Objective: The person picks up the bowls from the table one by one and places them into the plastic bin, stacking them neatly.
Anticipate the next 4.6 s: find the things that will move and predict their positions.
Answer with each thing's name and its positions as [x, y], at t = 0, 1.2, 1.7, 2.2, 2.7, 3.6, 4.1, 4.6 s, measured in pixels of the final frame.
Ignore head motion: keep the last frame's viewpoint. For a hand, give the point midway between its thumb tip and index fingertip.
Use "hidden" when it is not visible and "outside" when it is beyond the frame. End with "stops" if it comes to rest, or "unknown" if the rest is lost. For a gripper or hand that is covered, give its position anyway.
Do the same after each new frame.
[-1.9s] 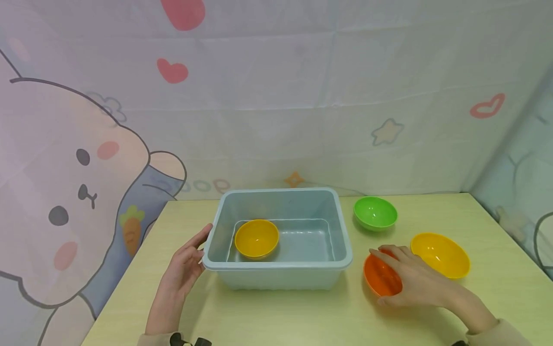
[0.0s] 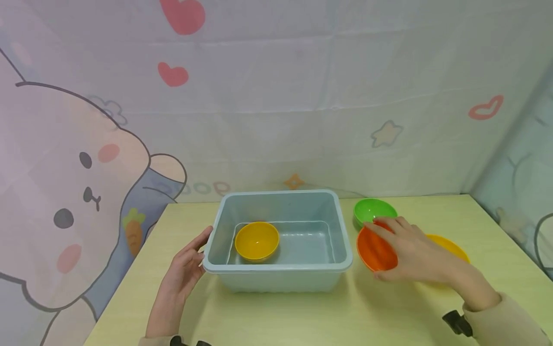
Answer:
orange bowl: [378, 248] [373, 233] [367, 229] [361, 227] [357, 223] [342, 217] [328, 213] [315, 212]
right hand: [360, 243] [355, 231] [348, 229] [344, 226] [340, 224] [327, 217] [313, 214] [303, 213]

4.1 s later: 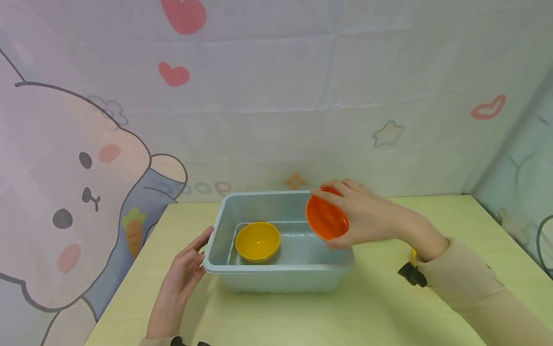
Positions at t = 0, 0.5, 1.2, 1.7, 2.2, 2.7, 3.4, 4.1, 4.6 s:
orange bowl: [328, 214] [316, 212] [299, 209] [281, 213] [274, 216] [267, 216] [259, 215] [255, 222] [255, 228]
right hand: [314, 215] [303, 213] [288, 211] [273, 216] [266, 220] [260, 219] [252, 220] [249, 225] [248, 229]

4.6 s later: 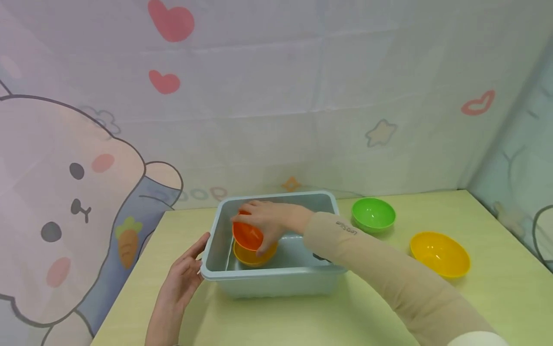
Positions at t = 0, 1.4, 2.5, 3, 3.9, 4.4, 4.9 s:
orange bowl: [251, 232] [251, 243] stops
right hand: [244, 233] [240, 244] [240, 245] [240, 246] [239, 243] [243, 238] [245, 235]

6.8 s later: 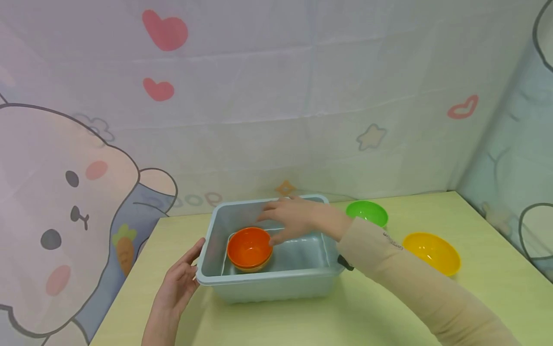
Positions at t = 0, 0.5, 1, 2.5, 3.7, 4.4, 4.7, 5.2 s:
right hand: [263, 229] [274, 226] [284, 226] [323, 216] [357, 228] [373, 234] [376, 234] [381, 232]

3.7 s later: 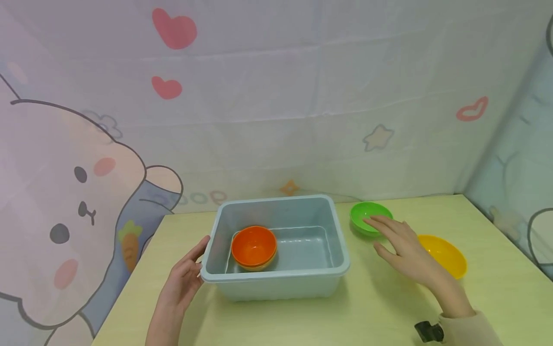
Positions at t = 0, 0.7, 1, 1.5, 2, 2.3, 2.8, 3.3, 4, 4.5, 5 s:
right hand: [362, 229] [377, 236] [381, 235] [386, 234] [395, 236] [395, 238] [397, 239] [398, 242] [402, 244] stops

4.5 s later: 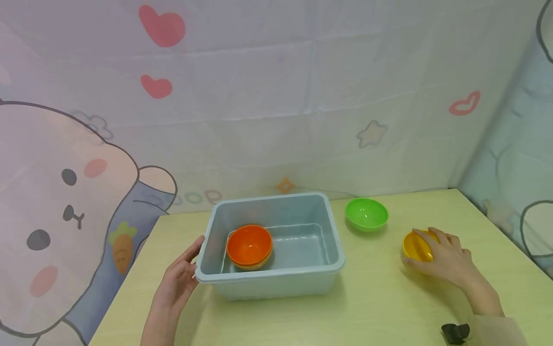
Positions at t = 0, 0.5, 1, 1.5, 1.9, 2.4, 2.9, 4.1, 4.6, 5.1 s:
wide yellow bowl: [430, 252] [427, 252] [419, 251] [412, 246] [407, 241] [401, 234] [391, 230] [373, 217] [368, 213] [364, 209]
right hand: [399, 240] [396, 241] [390, 240] [385, 237] [380, 234] [375, 229] [366, 226] [350, 217] [346, 214] [341, 211]

